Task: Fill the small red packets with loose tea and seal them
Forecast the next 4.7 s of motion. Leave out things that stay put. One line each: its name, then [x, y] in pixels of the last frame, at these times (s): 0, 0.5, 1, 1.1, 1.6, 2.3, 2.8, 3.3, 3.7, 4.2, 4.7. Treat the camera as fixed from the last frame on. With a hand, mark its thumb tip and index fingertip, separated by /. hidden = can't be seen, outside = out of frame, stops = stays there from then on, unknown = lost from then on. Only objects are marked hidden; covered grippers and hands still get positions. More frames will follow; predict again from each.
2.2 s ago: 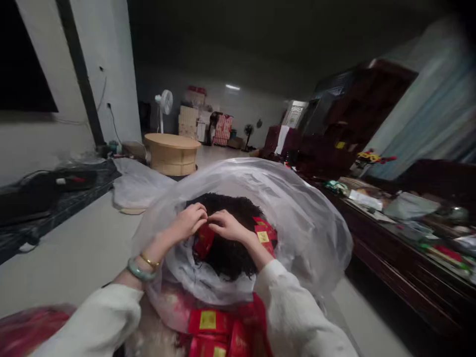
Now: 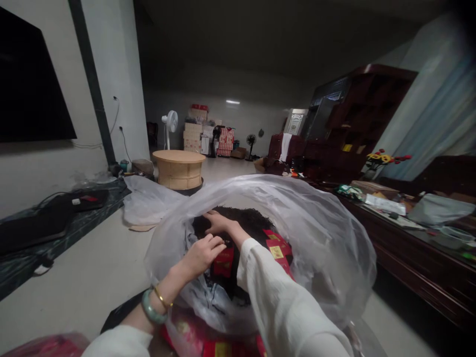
small red tea packet: [223, 261] [222, 259] [223, 258] [223, 259] [222, 260] [225, 256] [225, 254] [227, 254] [228, 251] [225, 246] [221, 244]
left hand: [219, 249]/[225, 248] [217, 249]/[221, 251] [220, 244]/[223, 247] [221, 244]/[223, 246] [219, 244]/[221, 246] [231, 263]/[229, 248] [231, 260]/[226, 247] [232, 263]/[228, 250] [234, 260]/[227, 244] [233, 266]/[229, 248] [229, 262]/[224, 249]
right hand: [207, 234]/[197, 214] [217, 232]/[209, 226] [230, 232]/[223, 228] [229, 236]/[221, 234] [226, 239]/[222, 244] [230, 246]/[223, 243] [226, 250]/[223, 241] [227, 255]/[230, 251] [223, 230]/[233, 234] [227, 214]/[236, 227] [234, 214]/[231, 215]

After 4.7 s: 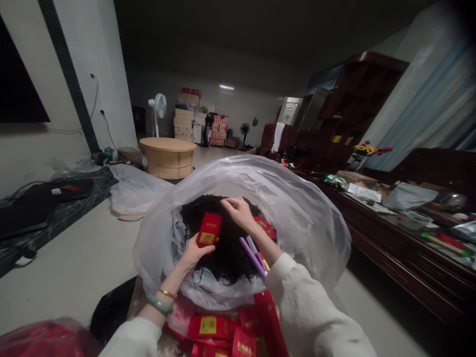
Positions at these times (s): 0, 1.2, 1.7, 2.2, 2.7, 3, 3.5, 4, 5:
small red tea packet: [209, 230] [210, 232] [211, 232] [212, 236] [213, 236] [212, 237] [216, 246] [215, 247] [210, 247]
purple handheld heat sealer: [254, 256] [254, 256] [254, 256] [254, 256] [254, 256] [254, 256] [254, 256] [254, 256] [253, 236]
left hand: [217, 246]/[212, 234] [218, 245]/[214, 236] [219, 245]/[215, 237] [206, 231]/[215, 231] [207, 231]/[215, 230] [207, 232]/[215, 232] [223, 255]/[221, 246] [222, 241]/[221, 238] [216, 245]/[214, 239]
right hand: [221, 201]/[219, 203] [213, 232]/[213, 224] [212, 233]/[213, 227] [217, 223]/[219, 227] [216, 222]/[221, 226] [215, 224]/[216, 222] [208, 218]/[221, 225] [214, 209]/[221, 220] [249, 238]/[245, 233]

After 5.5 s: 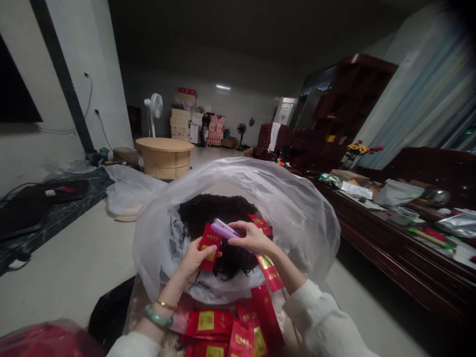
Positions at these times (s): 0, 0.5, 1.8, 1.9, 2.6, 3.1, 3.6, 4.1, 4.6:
purple handheld heat sealer: [227, 231] [225, 232] [253, 238] [257, 245] stops
left hand: [218, 245]/[216, 239] [223, 256]/[219, 244] [217, 256]/[213, 251] [218, 256]/[215, 247] [219, 259]/[216, 246] [218, 254]/[214, 244] [218, 251]/[213, 240] [219, 254]/[216, 244] [214, 243]/[215, 240]
right hand: [228, 242]/[225, 228] [227, 239]/[223, 232] [252, 234]/[251, 226] [245, 225]/[242, 223] [225, 239]/[219, 243] [220, 227]/[217, 228] [214, 238]/[215, 238] [214, 243]/[215, 246] [211, 237]/[215, 238]

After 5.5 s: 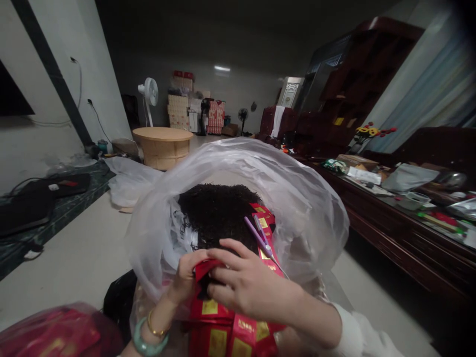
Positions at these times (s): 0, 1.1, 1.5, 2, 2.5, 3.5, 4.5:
small red tea packet: [206, 270] [203, 266] [203, 263] [204, 261] [209, 248] [217, 230] [217, 229]
left hand: [209, 263]/[217, 262] [212, 269]/[207, 261] [211, 267]/[206, 257] [212, 265]/[207, 254] [217, 251]/[212, 243] [224, 232]/[215, 212] [223, 232]/[205, 208]
right hand: [209, 288]/[214, 291] [223, 240]/[217, 230] [222, 233]/[216, 228] [231, 214]/[229, 217] [236, 206]/[233, 208] [223, 214]/[211, 206] [223, 205]/[219, 199]

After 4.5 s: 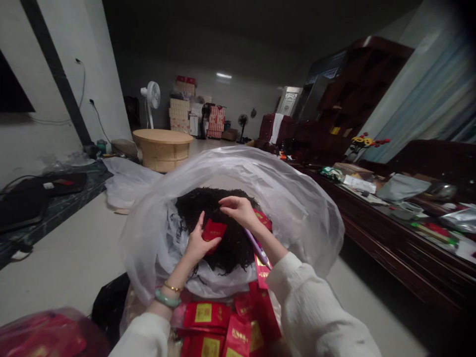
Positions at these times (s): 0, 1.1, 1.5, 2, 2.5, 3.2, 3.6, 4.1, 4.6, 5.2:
small red tea packet: [213, 234] [212, 237] [213, 239] [215, 230] [215, 234] [220, 252] [217, 250] [215, 250] [215, 257] [214, 259]
purple handheld heat sealer: [257, 247] [257, 247] [257, 247] [257, 247] [257, 247] [257, 247] [257, 247] [254, 229] [228, 236] [225, 235]
left hand: [219, 237]/[202, 212] [218, 235]/[204, 212] [220, 237]/[207, 213] [221, 236]/[216, 221] [222, 239]/[219, 231] [227, 247]/[224, 236] [229, 244]/[225, 238] [227, 243]/[223, 237] [229, 249]/[224, 242] [222, 243]/[222, 243]
right hand: [221, 209]/[217, 204] [216, 224]/[213, 225] [216, 227]/[211, 219] [219, 220]/[217, 221] [215, 231]/[223, 235] [207, 230]/[219, 230] [227, 217]/[229, 221] [251, 235]/[252, 230] [230, 245]/[226, 234] [231, 240]/[224, 236]

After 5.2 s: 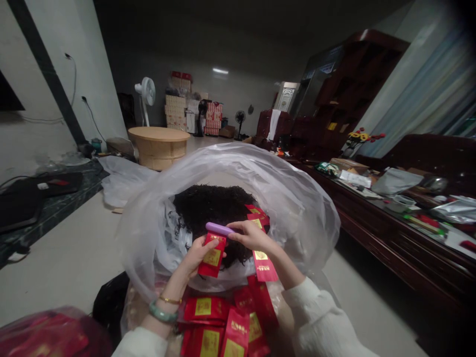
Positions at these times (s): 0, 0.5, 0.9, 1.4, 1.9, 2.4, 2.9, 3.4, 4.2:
small red tea packet: [212, 255] [212, 254] [212, 253] [212, 254] [212, 255] [212, 254] [212, 262] stops
purple handheld heat sealer: [222, 230] [223, 230] [223, 230] [225, 228] [222, 229] [235, 223] [247, 231] [247, 231] [242, 228]
left hand: [220, 239]/[221, 239] [206, 229]/[226, 243] [205, 229]/[226, 245] [205, 230]/[225, 241] [205, 231]/[226, 243] [208, 231]/[226, 247] [215, 238]/[223, 248] [220, 240]/[226, 247] [226, 252]/[225, 247]
right hand: [229, 235]/[222, 232] [229, 235]/[223, 233] [228, 235]/[222, 233] [229, 234]/[224, 229] [226, 234]/[220, 230] [234, 225]/[236, 221] [207, 232]/[217, 236] [212, 232]/[222, 241] [236, 223]/[238, 222]

